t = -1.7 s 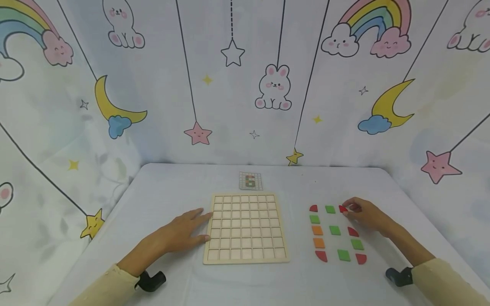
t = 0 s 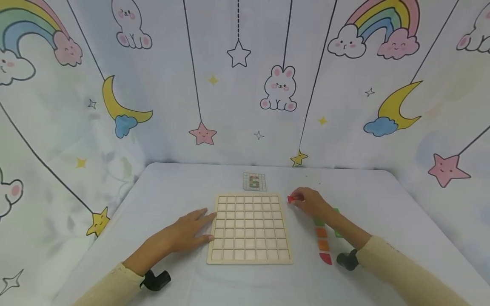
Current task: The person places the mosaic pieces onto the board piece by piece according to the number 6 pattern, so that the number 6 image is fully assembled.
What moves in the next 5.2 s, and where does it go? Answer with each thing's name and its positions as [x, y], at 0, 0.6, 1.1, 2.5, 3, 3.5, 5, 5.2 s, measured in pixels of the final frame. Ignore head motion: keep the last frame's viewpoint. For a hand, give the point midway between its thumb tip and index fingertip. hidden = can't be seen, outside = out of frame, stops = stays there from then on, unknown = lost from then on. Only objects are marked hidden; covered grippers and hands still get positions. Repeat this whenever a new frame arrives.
red quarter-circle mosaic piece: [291, 199] [265, 204] [259, 206] stops
green square mosaic piece: [336, 211] [336, 211] [336, 211] [336, 211] [336, 211] [336, 211] [328, 205] [318, 200]
right hand: [294, 201] [267, 206] [260, 208] [281, 203] [327, 198] [339, 212] [331, 206] [322, 202]

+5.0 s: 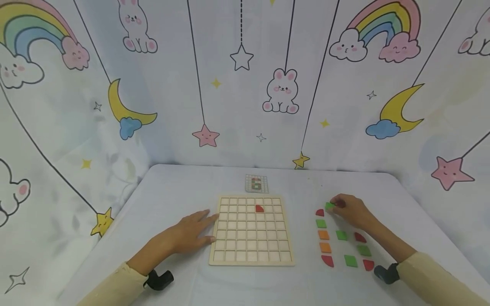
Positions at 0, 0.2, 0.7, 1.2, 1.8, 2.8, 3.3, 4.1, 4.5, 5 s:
green square mosaic piece: [330, 207] [320, 202] [292, 200] [265, 201] [252, 207] stops
right hand: [333, 208] [324, 204] [294, 201] [267, 202] [253, 209] [252, 211] [277, 200] [324, 213] stops

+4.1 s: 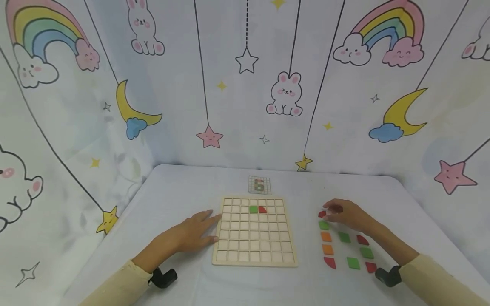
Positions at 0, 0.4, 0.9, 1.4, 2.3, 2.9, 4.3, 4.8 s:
red quarter-circle mosaic piece: [322, 214] [322, 214] [322, 214] [322, 214] [286, 203] [256, 203] [244, 209] [245, 209]
right hand: [326, 215] [326, 217] [326, 217] [325, 216] [288, 204] [258, 204] [245, 213] [253, 208]

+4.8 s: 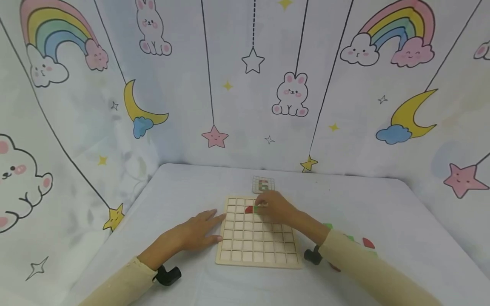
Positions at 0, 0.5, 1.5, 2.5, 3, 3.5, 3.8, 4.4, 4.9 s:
green square mosaic piece: [328, 226] [328, 226] [328, 226] [328, 224] [314, 217] [284, 211] [265, 210] [249, 214] [248, 217]
right hand: [258, 209] [298, 206] [330, 227] [329, 228] [316, 218] [285, 213] [266, 212] [249, 217] [251, 219]

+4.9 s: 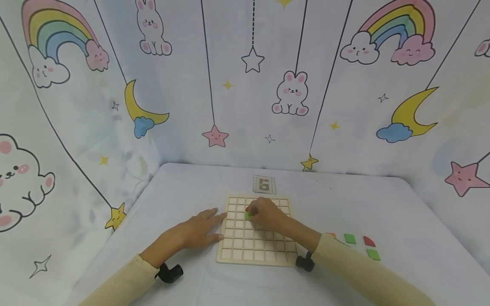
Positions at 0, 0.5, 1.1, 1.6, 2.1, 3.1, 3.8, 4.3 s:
red quarter-circle mosaic piece: [369, 241] [369, 241] [369, 241] [369, 241] [369, 241] [369, 237] [320, 219] [278, 217]
right hand: [251, 218] [255, 219] [300, 213] [348, 222] [369, 240] [368, 240] [320, 224] [278, 223]

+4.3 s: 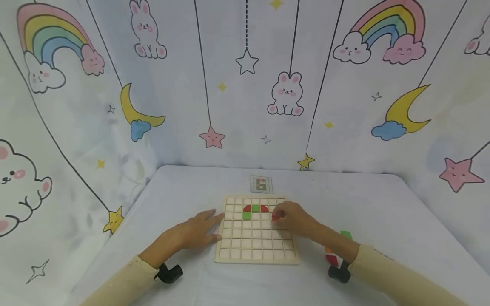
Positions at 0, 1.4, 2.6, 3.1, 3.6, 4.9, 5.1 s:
red quarter-circle mosaic piece: [275, 217] [264, 224] stops
green square mosaic piece: [345, 234] [345, 234] [345, 234] [345, 234] [347, 235] [286, 221] [272, 219]
right hand: [275, 223] [265, 227] [335, 224] [348, 235] [349, 238] [288, 222] [273, 221]

